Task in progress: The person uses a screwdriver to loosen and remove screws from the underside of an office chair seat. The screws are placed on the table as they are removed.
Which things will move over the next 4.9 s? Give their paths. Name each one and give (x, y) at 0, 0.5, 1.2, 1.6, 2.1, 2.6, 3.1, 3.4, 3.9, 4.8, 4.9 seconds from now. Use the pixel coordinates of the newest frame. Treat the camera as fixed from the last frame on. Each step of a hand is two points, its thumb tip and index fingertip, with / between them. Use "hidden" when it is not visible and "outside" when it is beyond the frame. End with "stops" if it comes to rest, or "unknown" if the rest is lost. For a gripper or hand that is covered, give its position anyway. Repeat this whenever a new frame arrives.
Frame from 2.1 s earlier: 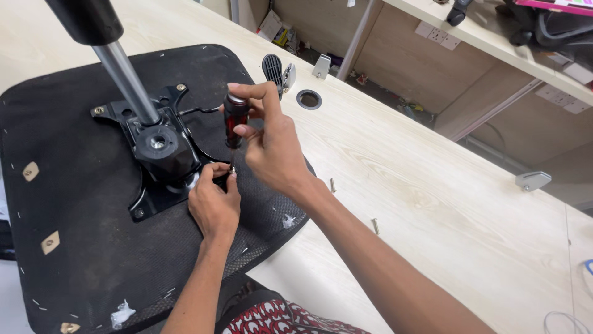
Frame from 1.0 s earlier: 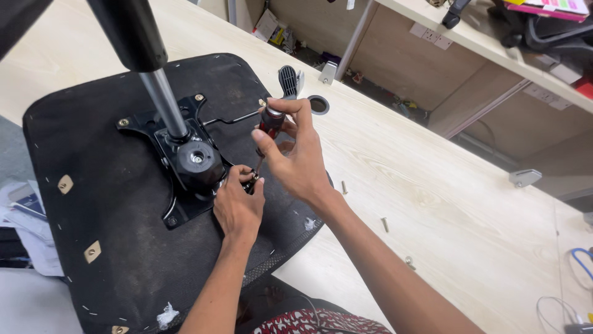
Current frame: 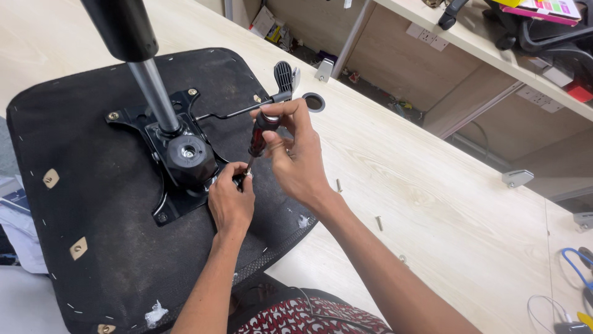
red and black screwdriver: (259, 139) (254, 136) (252, 123) (251, 132) (256, 130) (252, 126) (260, 132) (261, 133) (257, 132) (269, 127) (269, 128)
right hand: (264, 132)/(267, 110) (265, 143)/(256, 106) (237, 126)/(253, 100) (251, 131)/(253, 101) (258, 135)/(260, 100) (249, 137)/(251, 99) (260, 136)/(260, 99) (255, 133)/(264, 98) (254, 132)/(250, 97) (253, 125)/(281, 95) (263, 123)/(286, 94)

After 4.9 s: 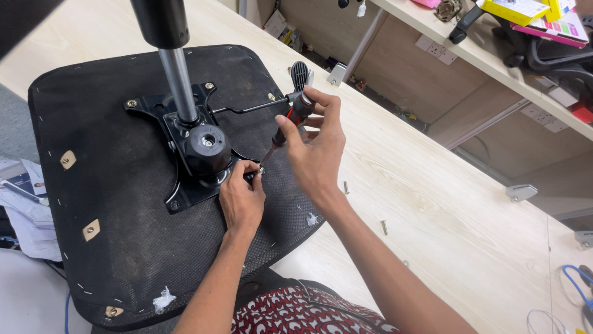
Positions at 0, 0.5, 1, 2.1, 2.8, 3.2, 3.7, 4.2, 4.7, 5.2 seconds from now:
right hand: (282, 120)/(307, 94) (282, 126)/(301, 95) (280, 131)/(291, 101) (272, 128)/(286, 97) (287, 130)/(294, 97) (280, 131)/(290, 98) (279, 127)/(294, 98) (283, 122)/(298, 98) (273, 121)/(296, 92) (277, 127)/(299, 93)

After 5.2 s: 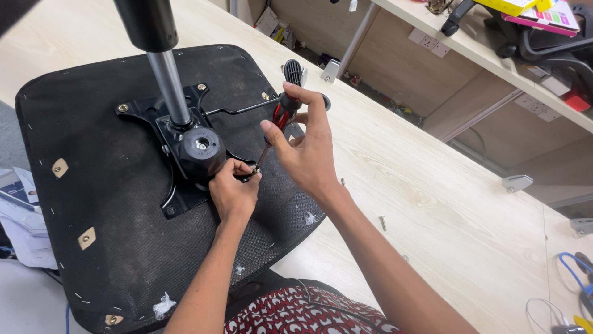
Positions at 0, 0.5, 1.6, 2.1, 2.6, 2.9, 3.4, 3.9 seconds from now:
left hand: (258, 175)/(252, 174) (258, 171)/(249, 169) (256, 172)/(246, 174) (260, 174)/(246, 159) (258, 173)/(249, 164) stops
right hand: (267, 127)/(288, 91) (274, 126)/(285, 92) (276, 124)/(305, 92) (261, 126)/(291, 99) (263, 125)/(287, 94) (274, 124)/(291, 89) (282, 125)/(292, 91) (273, 125)/(292, 83)

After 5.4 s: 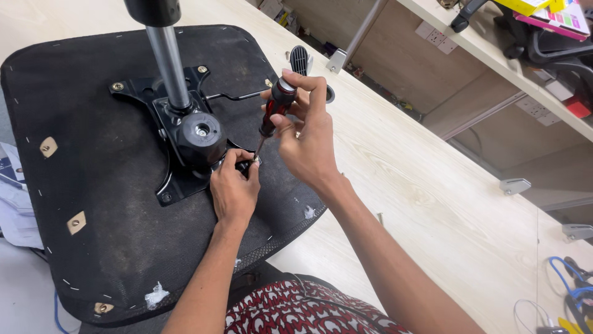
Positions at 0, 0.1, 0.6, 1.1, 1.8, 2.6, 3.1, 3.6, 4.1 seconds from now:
red and black screwdriver: (272, 115) (272, 111) (276, 110) (276, 111) (285, 111) stops
right hand: (276, 118)/(285, 79) (268, 115)/(286, 77) (275, 112)/(283, 74) (272, 118)/(280, 80) (288, 108)/(293, 73) (279, 104)/(298, 84) (279, 104)/(298, 78) (282, 107)/(295, 73) (284, 106)/(303, 70)

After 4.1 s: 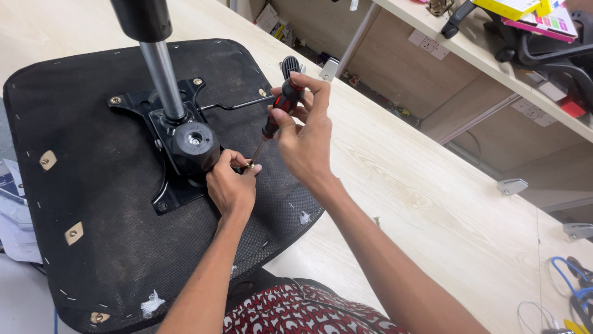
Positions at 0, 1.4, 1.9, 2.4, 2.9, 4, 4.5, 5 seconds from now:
red and black screwdriver: (277, 115) (422, 179) (438, 202) (430, 211) (465, 233) (413, 292) (409, 292) (415, 193)
short silver screw: (250, 166) (353, 199) (368, 206) (359, 218) (356, 219) (347, 230) (353, 234) (376, 240)
left hand: (259, 166)/(246, 165) (357, 205)/(353, 198) (363, 210)/(367, 201) (352, 218)/(358, 211) (352, 216)/(351, 212) (344, 233)/(332, 232) (344, 232)/(340, 231) (325, 193)/(320, 179)
right hand: (276, 110)/(294, 75) (449, 161)/(469, 155) (470, 190)/(490, 189) (464, 201)/(480, 201) (500, 208)/(512, 205) (380, 256)/(380, 255) (377, 256)/(378, 259) (456, 155)/(445, 173)

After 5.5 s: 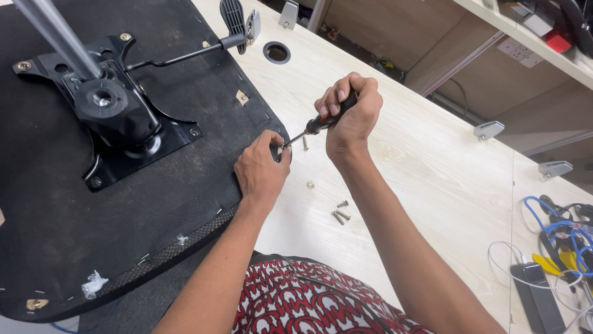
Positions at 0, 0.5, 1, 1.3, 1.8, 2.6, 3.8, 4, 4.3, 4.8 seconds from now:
red and black screwdriver: (322, 122) (314, 115) (303, 108) (296, 112) (282, 115) (305, 108) (302, 101) (306, 111) (307, 105) (301, 101)
right hand: (361, 78)/(349, 97) (344, 70)/(332, 92) (324, 63)/(314, 89) (319, 65)/(307, 87) (278, 80)/(277, 112) (319, 47)/(330, 79) (323, 44)/(309, 73) (328, 42)/(325, 87) (332, 51)/(315, 79) (311, 49)/(296, 76)

